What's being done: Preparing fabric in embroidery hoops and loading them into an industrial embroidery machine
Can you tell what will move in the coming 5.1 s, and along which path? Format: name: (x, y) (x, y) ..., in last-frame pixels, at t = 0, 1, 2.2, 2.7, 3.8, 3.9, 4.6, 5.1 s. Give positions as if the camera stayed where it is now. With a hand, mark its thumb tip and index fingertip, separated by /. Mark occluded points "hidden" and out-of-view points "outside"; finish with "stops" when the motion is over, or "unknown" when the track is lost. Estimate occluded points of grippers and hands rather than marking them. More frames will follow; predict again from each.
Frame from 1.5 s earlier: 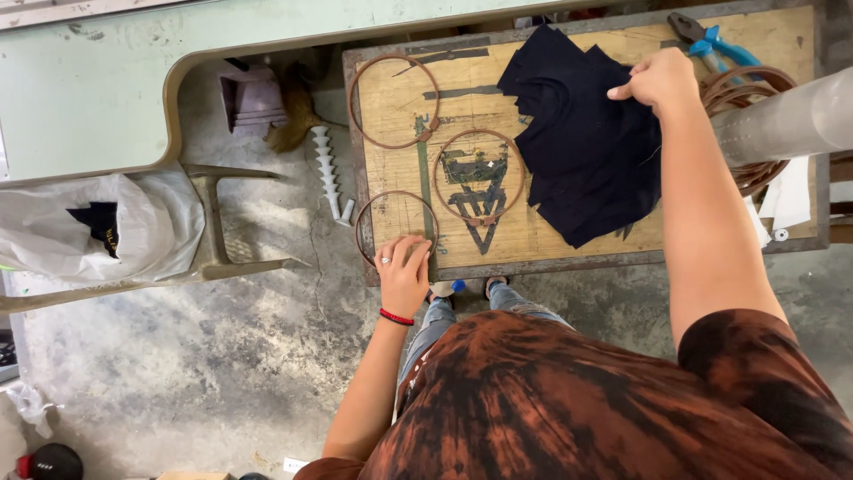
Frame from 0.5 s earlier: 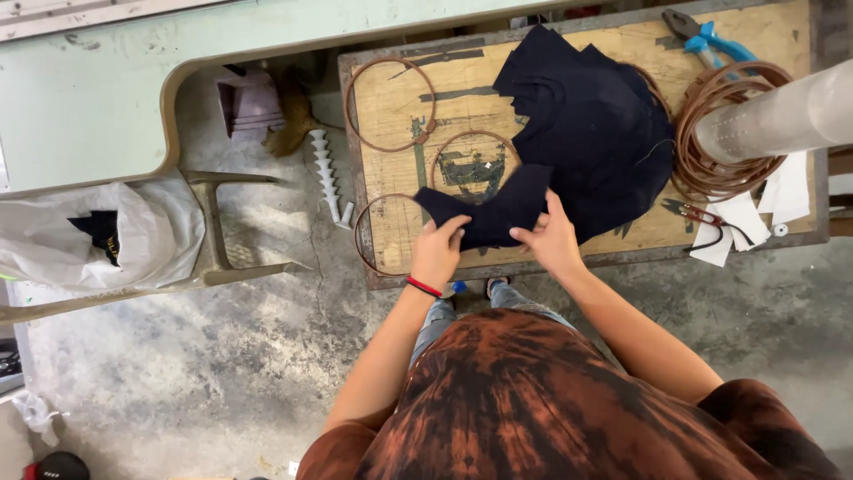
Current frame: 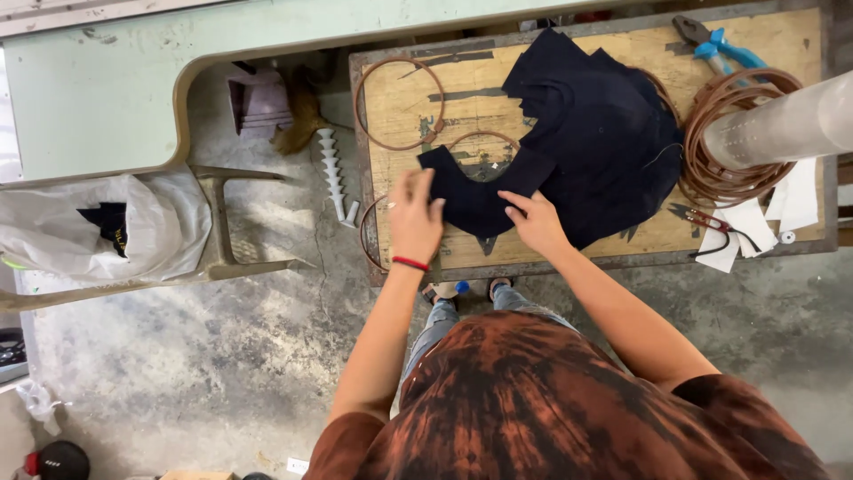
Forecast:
thin brown inner hoop ring: (399, 235) (488, 175) (481, 165) (481, 166) (484, 168) (485, 167) (485, 177) (486, 178)
left hand: (440, 200)/(431, 168) (445, 164)/(441, 157) (463, 155)/(451, 131) (468, 161)/(458, 133) (472, 162)/(482, 133) (470, 161)/(481, 131) (454, 185)/(476, 160) (479, 216)/(481, 217)
right hand: (508, 210)/(499, 190) (513, 198)/(510, 175) (500, 157)/(508, 128) (497, 161)/(509, 134) (496, 169)/(489, 136) (493, 161)/(488, 129) (514, 218)/(494, 202) (500, 211)/(496, 217)

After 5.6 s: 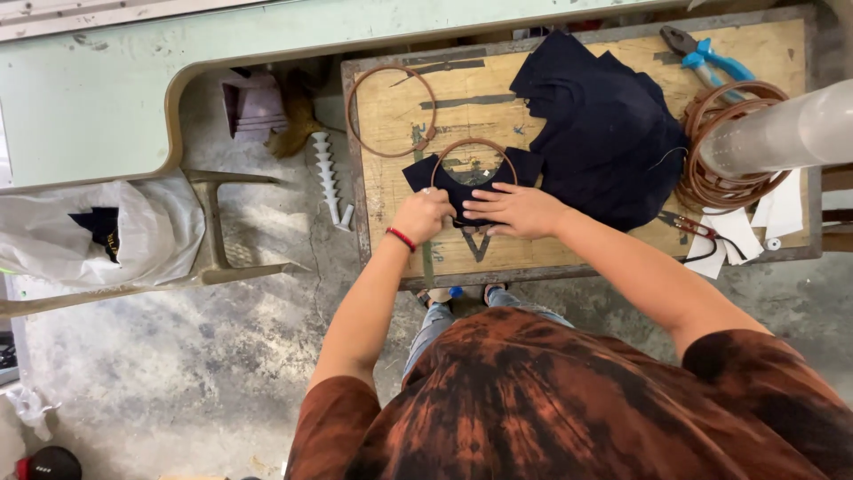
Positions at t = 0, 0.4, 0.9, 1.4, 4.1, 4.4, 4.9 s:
curved navy fabric piece: (467, 197) (465, 196) (541, 271) (472, 447) outside outside outside
thin brown inner hoop ring: (473, 180) (466, 177) (547, 261) (480, 458) outside outside outside
brown outer hoop with clamp: (473, 183) (467, 180) (554, 266) (482, 472) outside outside outside
left hand: (451, 208)/(450, 215) (443, 204)/(421, 173) (527, 248)/(533, 232) (510, 425)/(509, 422) outside outside outside
right hand: (485, 234)/(464, 213) (473, 232)/(455, 214) (556, 257)/(569, 219) (512, 471)/(508, 464) outside outside outside

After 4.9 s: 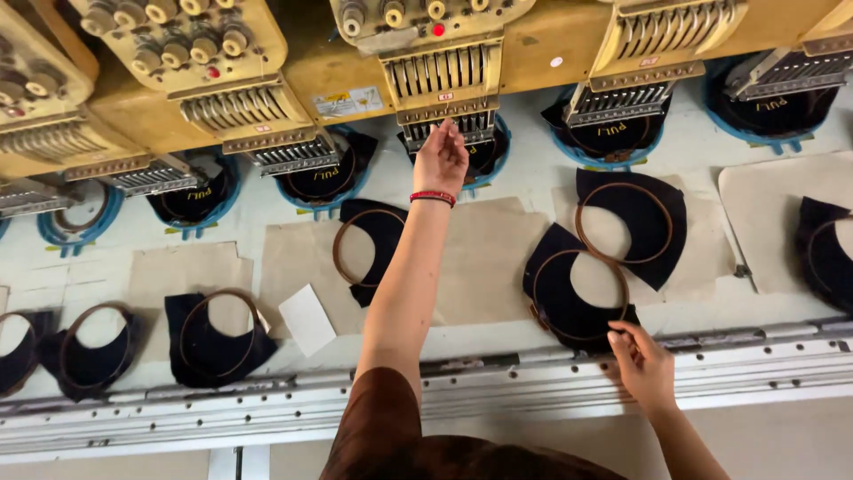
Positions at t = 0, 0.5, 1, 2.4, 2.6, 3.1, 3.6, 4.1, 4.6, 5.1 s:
left hand: (436, 124)/(450, 119) (431, 146)/(440, 149) (441, 182)/(462, 169) (451, 155)/(455, 159) (451, 153)/(457, 151) (458, 161)/(461, 169) (437, 164)/(445, 158) (442, 157)/(443, 159) stops
right hand: (613, 342)/(611, 328) (492, 203)/(487, 200) (479, 219)/(470, 206) (457, 131)/(456, 136) (457, 131)/(455, 137) (456, 156)/(440, 152) (463, 163)/(462, 166) (457, 156)/(453, 152) stops

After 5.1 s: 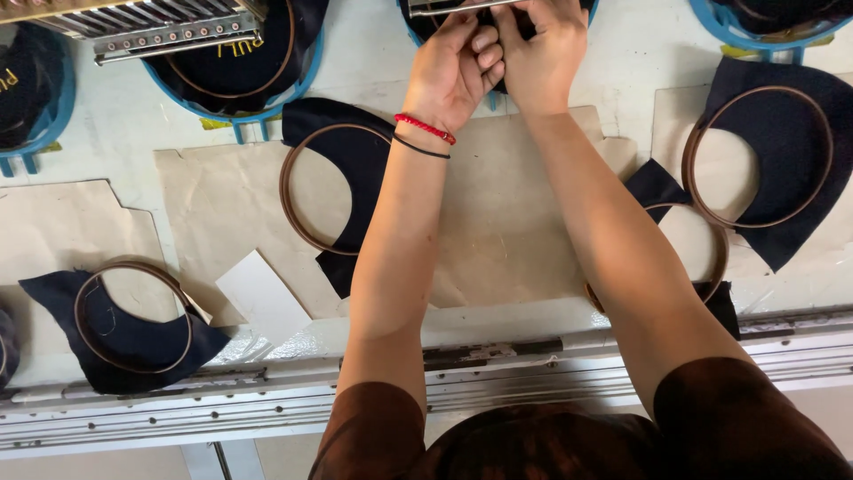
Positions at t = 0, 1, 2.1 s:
left hand: (478, 18)/(473, 18) (478, 15)/(477, 17) (442, 14)/(438, 23)
right hand: (503, 2)/(506, 9) (507, 2)/(508, 6) (608, 128)/(603, 117)

